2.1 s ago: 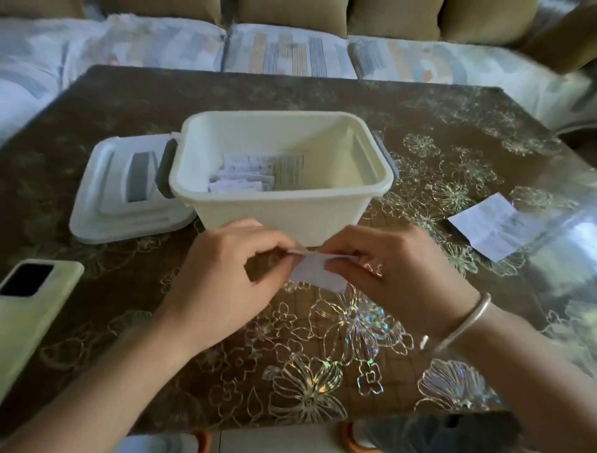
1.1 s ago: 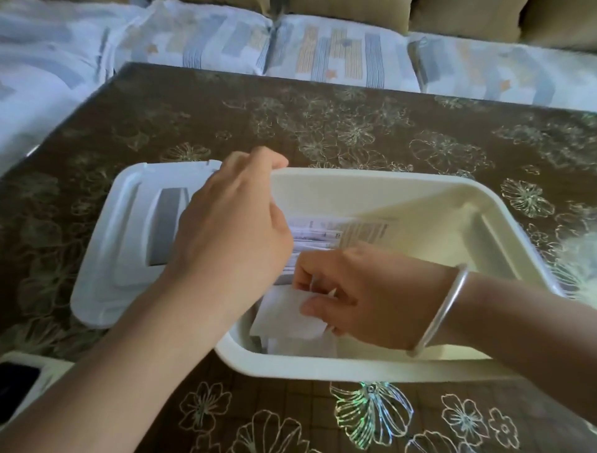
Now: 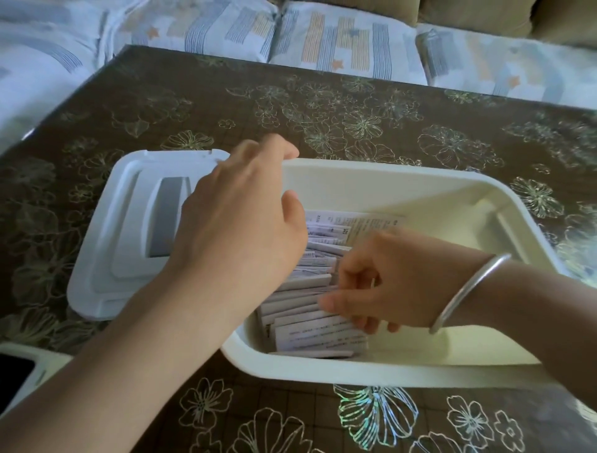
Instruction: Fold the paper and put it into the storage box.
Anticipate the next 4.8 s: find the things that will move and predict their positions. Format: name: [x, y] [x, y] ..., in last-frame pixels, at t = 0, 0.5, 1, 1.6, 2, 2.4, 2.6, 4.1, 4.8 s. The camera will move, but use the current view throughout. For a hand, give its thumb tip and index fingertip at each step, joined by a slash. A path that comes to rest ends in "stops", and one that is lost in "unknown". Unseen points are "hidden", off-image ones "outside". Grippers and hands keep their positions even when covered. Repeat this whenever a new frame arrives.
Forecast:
small folded white paper: [315, 333] [303, 339] [303, 339] hidden hidden hidden hidden hidden hidden
left hand: [292, 182]/[296, 138] [292, 182]/[296, 138] [288, 169]/[303, 128] outside outside outside outside outside/[460, 447] outside
right hand: [310, 303]/[347, 318] [315, 319]/[373, 328] [389, 264]/[403, 280] outside outside outside outside outside outside/[483, 434]

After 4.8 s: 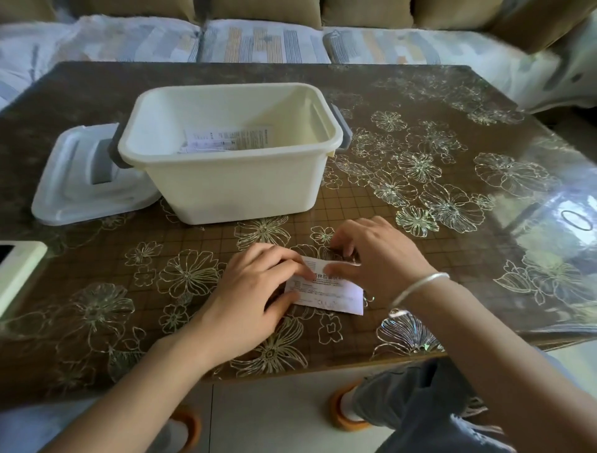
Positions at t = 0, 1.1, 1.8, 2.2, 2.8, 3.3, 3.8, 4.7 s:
printed white paper leaflet: [326, 286] [312, 287] [311, 283] [310, 287] [278, 242] [223, 104] [190, 162] [182, 186]
left hand: [299, 293]/[312, 275] [288, 307]/[290, 304] [298, 279]/[286, 266] [290, 277]/[285, 277] [269, 242]/[266, 239] [130, 83]/[153, 79] [163, 103]/[174, 72] [176, 101]/[176, 71]
right hand: [319, 265]/[329, 239] [318, 282]/[333, 271] [315, 276]/[329, 258] [307, 302]/[308, 287] [290, 225]/[285, 227] [233, 101]/[231, 104] [186, 163]/[195, 165] [173, 183]/[197, 195]

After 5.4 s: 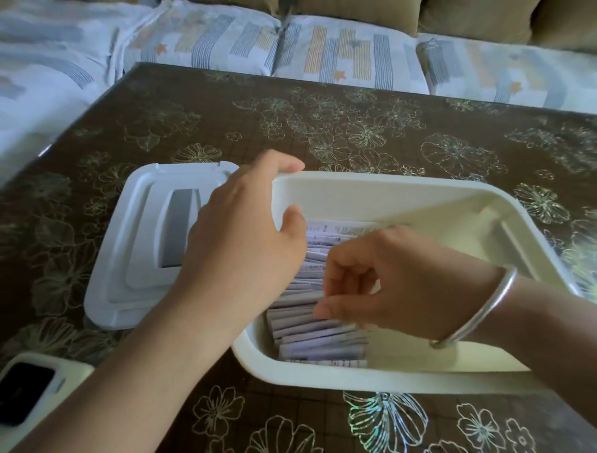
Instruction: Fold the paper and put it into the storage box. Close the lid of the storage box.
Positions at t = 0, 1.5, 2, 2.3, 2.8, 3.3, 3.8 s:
white storage box lid with grey handle: [166, 238] [171, 227] [299, 114] [522, 272] [478, 291] [457, 280] [455, 279]
left hand: [299, 201]/[310, 156] [200, 282]/[244, 258] [197, 206]/[251, 127] [334, 302]/[461, 286] [391, 444]/[398, 282] [326, 279]/[287, 208] [312, 259]/[278, 189]
right hand: [306, 314]/[331, 303] [384, 400]/[431, 354] outside/[557, 312] outside outside outside outside

